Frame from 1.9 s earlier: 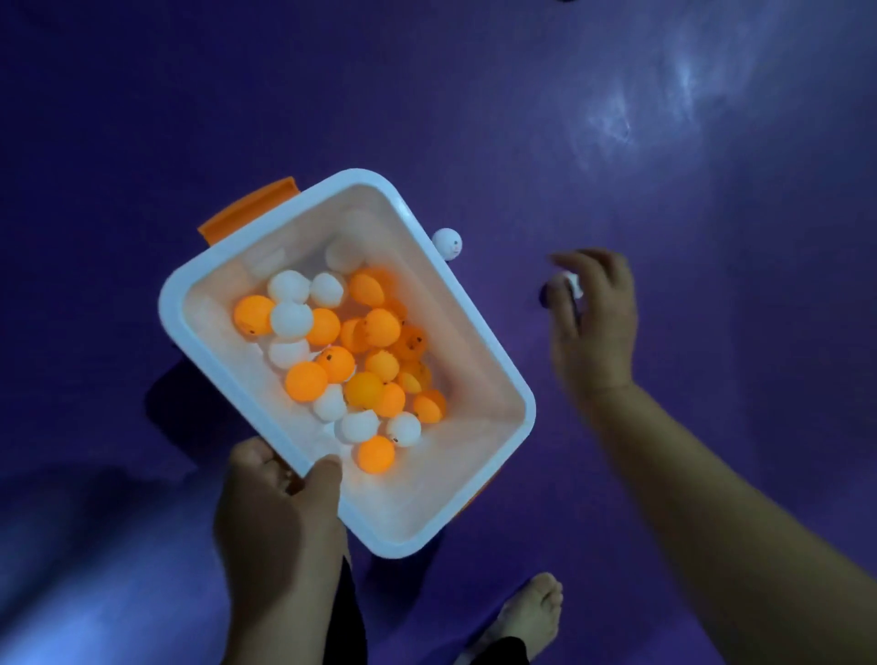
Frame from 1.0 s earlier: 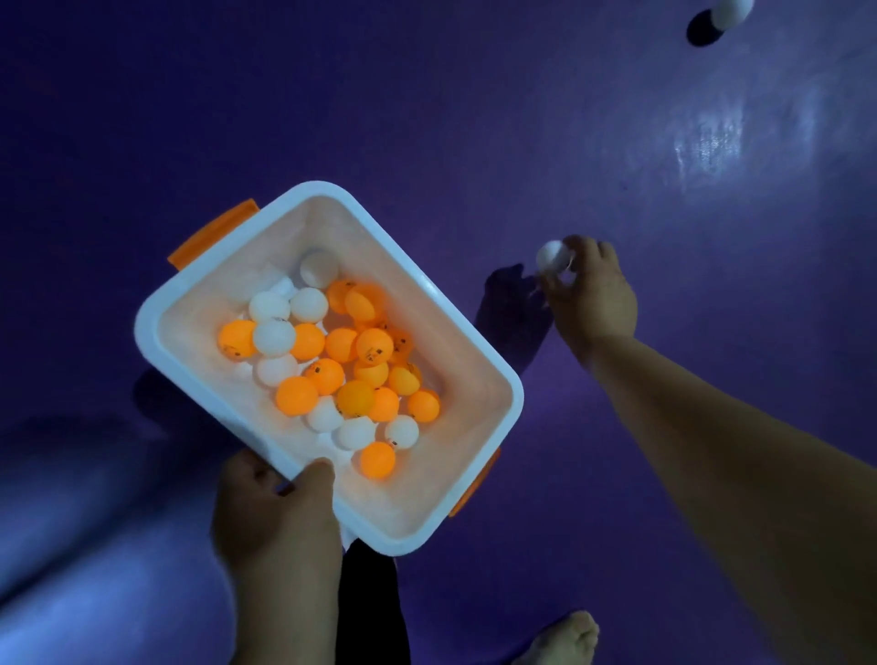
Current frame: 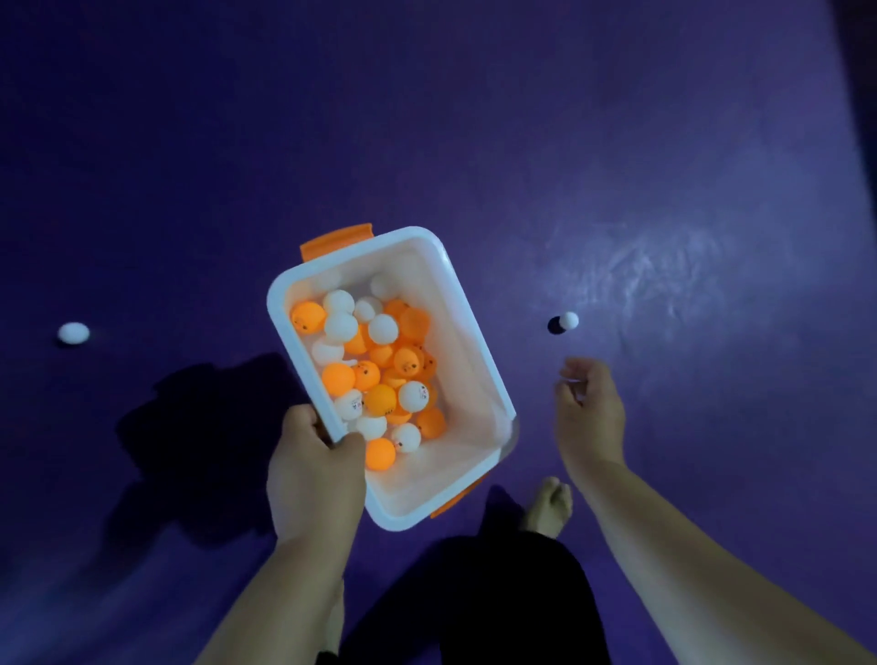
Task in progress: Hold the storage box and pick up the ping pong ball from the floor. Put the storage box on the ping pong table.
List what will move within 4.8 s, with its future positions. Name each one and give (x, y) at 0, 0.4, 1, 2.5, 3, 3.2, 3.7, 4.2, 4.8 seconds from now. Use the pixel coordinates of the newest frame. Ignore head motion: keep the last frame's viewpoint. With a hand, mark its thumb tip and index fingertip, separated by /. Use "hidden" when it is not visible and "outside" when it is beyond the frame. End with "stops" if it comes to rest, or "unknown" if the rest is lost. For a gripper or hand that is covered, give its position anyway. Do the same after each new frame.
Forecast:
white storage box with orange latches: (391, 374) (487, 340) (459, 341) outside outside outside outside hidden hidden
white ping pong ball: (569, 321) (569, 321) (560, 305) hidden hidden hidden hidden hidden hidden
white ping pong ball: (73, 333) (73, 333) (73, 333) (73, 333) (68, 336) (75, 314) outside hidden hidden
left hand: (355, 427)/(342, 416) (464, 374)/(455, 365) (452, 379)/(440, 374) outside outside (12, 513)/outside outside unknown
right hand: (565, 383)/(563, 363) (579, 334)/(572, 324) (551, 310)/(556, 291) (2, 324)/(19, 324) (45, 360)/(27, 354) (79, 336)/(69, 337) outside unknown

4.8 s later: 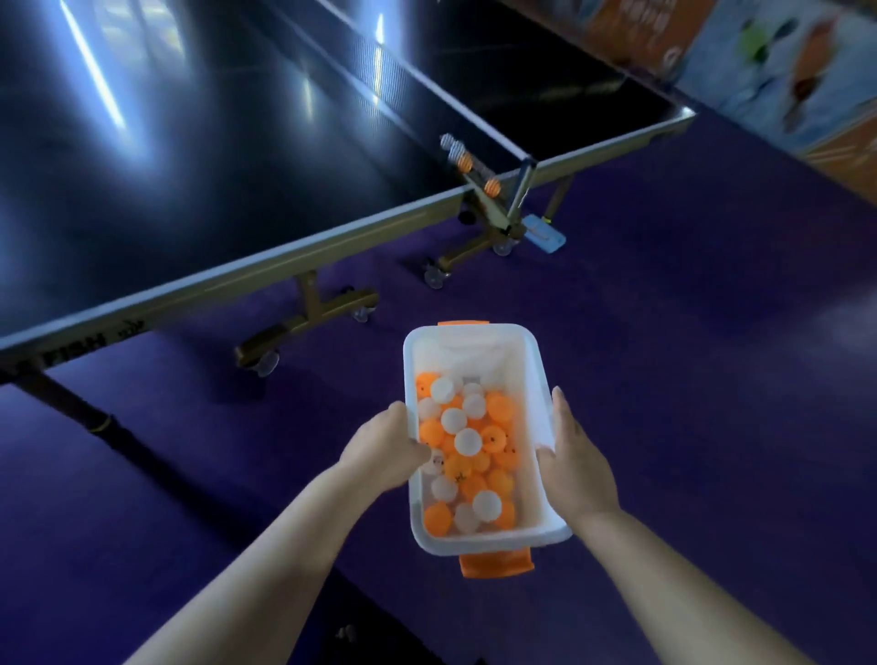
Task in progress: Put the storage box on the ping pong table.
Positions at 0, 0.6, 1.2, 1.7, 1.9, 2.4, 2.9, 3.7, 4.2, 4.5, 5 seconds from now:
white storage box with orange latches: (482, 437) (566, 530) outside outside outside outside outside (756, 334) (692, 217) (634, 183) (562, 124)
left hand: (429, 444)/(420, 425) (544, 617)/(524, 599) outside outside unknown
right hand: (547, 439)/(558, 385) (678, 535)/(656, 462) outside/(708, 639) outside outside outside outside (853, 318)/(841, 283) (754, 191)/(742, 168) (682, 157)/(672, 132) (599, 102)/(592, 79)

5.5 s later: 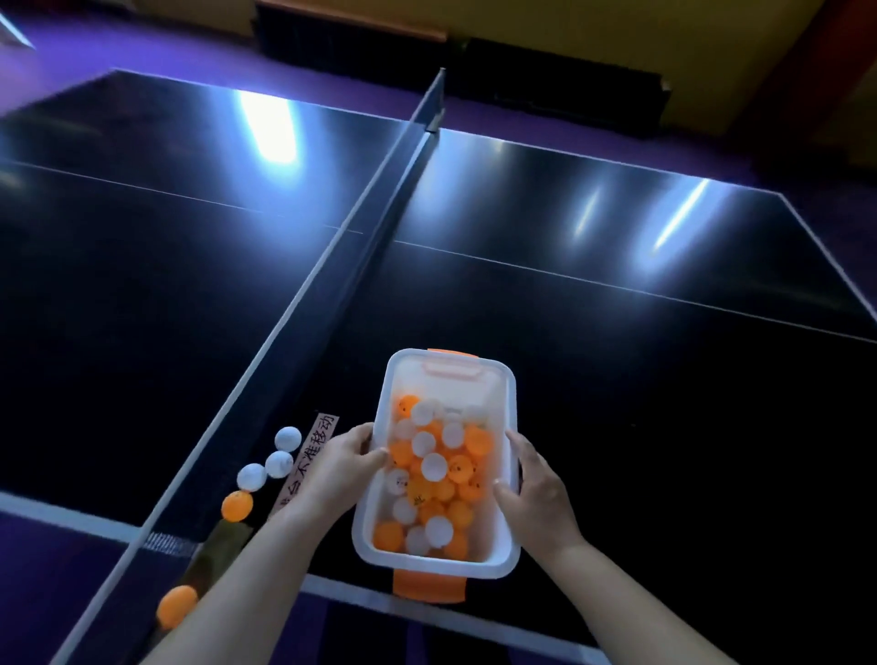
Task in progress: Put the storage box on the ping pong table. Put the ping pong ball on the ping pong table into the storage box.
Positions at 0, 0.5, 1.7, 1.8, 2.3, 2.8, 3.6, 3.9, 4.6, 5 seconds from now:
white storage box with orange latches: (443, 462) (441, 439) (449, 428) stops
orange ping pong ball: (177, 606) (177, 606) (228, 570) (232, 567) (414, 491) stops
orange ping pong ball: (237, 506) (237, 506) (237, 506) (237, 506) (237, 506) hidden hidden hidden hidden (416, 411)
white ping pong ball: (251, 477) (251, 477) (251, 477) (251, 477) (251, 477) (251, 477) (251, 477) (253, 465) (405, 403) hidden
white ping pong ball: (279, 463) (279, 463) (279, 463) (279, 463) (279, 463) (279, 463) (281, 461) (298, 377) (450, 417) hidden
white ping pong ball: (288, 439) (288, 439) (288, 439) (288, 439) (288, 439) (284, 434) (320, 399) (334, 385) (506, 413) (470, 425)
left hand: (385, 450)/(396, 436) (384, 412)/(377, 385) (188, 656)/(188, 598) (240, 588)/(219, 550) (334, 438)/(319, 414) (266, 534)/(233, 491) (275, 520)/(258, 491) (269, 515)/(256, 461) (405, 387)/(390, 372) (414, 402)/(410, 359)
right hand: (498, 477)/(505, 424) (487, 437)/(488, 390) (383, 432)/(370, 390) (392, 426)/(381, 388) (427, 398)/(422, 362) (284, 427)/(250, 419) (268, 454)/(268, 439) (285, 383)/(289, 364) (468, 398)/(482, 364) (476, 416)/(491, 374)

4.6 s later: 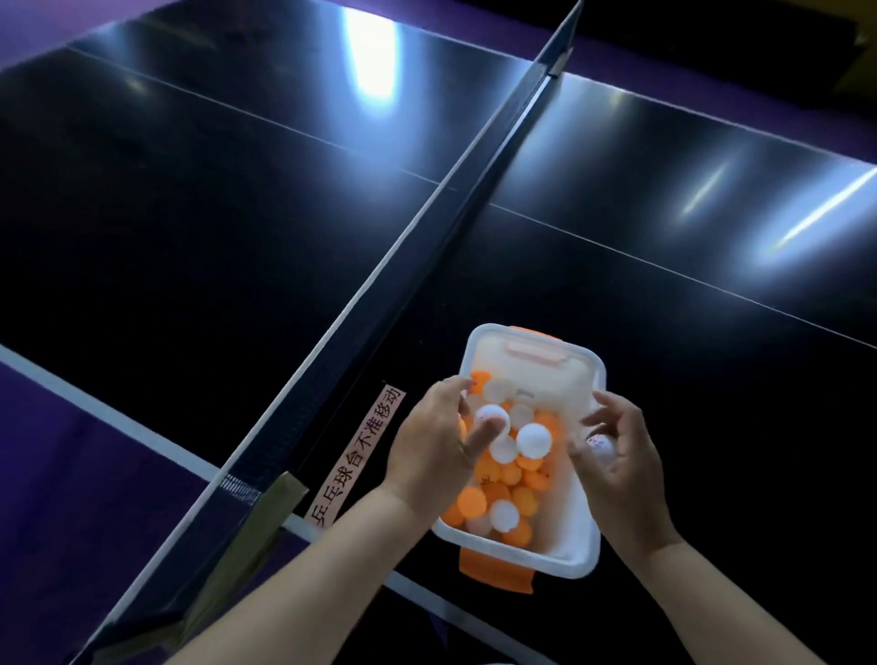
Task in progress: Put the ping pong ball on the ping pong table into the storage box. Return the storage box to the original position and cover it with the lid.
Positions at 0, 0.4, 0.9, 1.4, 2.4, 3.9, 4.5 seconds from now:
white storage box with orange latches: (523, 450) (523, 450) (524, 452) (484, 547) hidden outside outside
orange ping pong ball: (471, 502) (471, 502) (472, 505) (431, 606) outside hidden hidden
white ping pong ball: (600, 448) (565, 456) hidden hidden hidden hidden hidden
left hand: (502, 415)/(478, 380) (500, 420)/(504, 370) (455, 461)/(446, 450) (390, 599)/(381, 578) unknown
right hand: (568, 434)/(591, 394) (574, 457)/(598, 407) (594, 465)/(607, 420) (563, 533)/(568, 474) outside outside outside

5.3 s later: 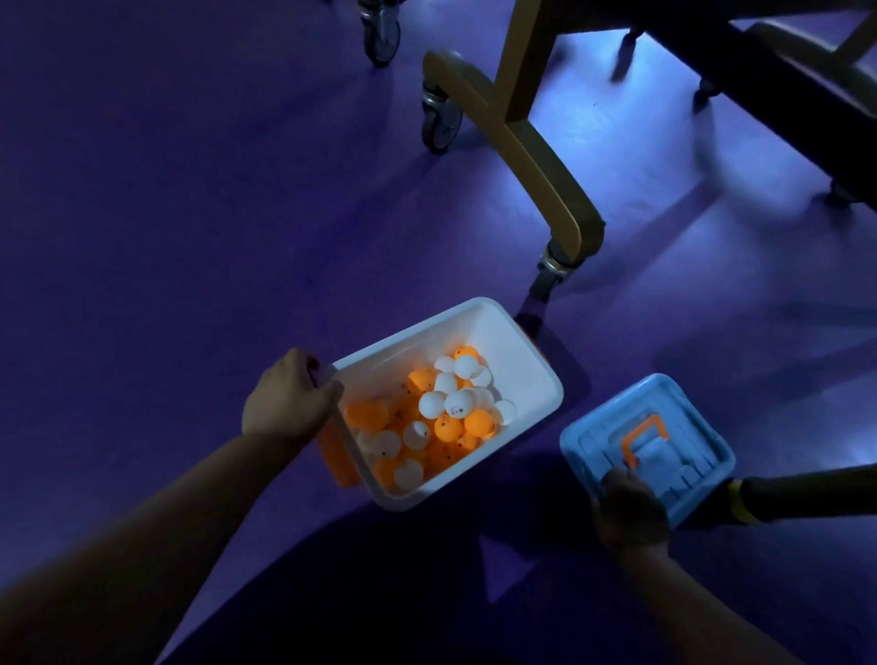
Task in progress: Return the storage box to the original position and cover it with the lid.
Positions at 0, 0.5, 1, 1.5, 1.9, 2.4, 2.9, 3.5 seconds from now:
white storage box with orange latches: (441, 402) (390, 433) (390, 433) (396, 439) (394, 423) (410, 411) (419, 410) (569, 411)
blue lid with orange handle: (648, 450) (526, 365) (447, 387) (435, 390) (423, 379) (425, 378) (421, 377) (547, 380)
left hand: (335, 375)/(318, 371) (299, 364)/(312, 378) (287, 400)/(299, 415) (355, 435)/(343, 438) (319, 402)/(304, 376) (319, 389)/(307, 363) (329, 376)/(322, 389) (476, 388)/(462, 405)
right hand: (597, 500)/(608, 492) (452, 418)/(464, 408) (338, 432)/(351, 417) (502, 384)/(505, 360) (506, 393)/(546, 374) (505, 384)/(523, 387) (522, 386)/(534, 375) (542, 416)/(559, 422)

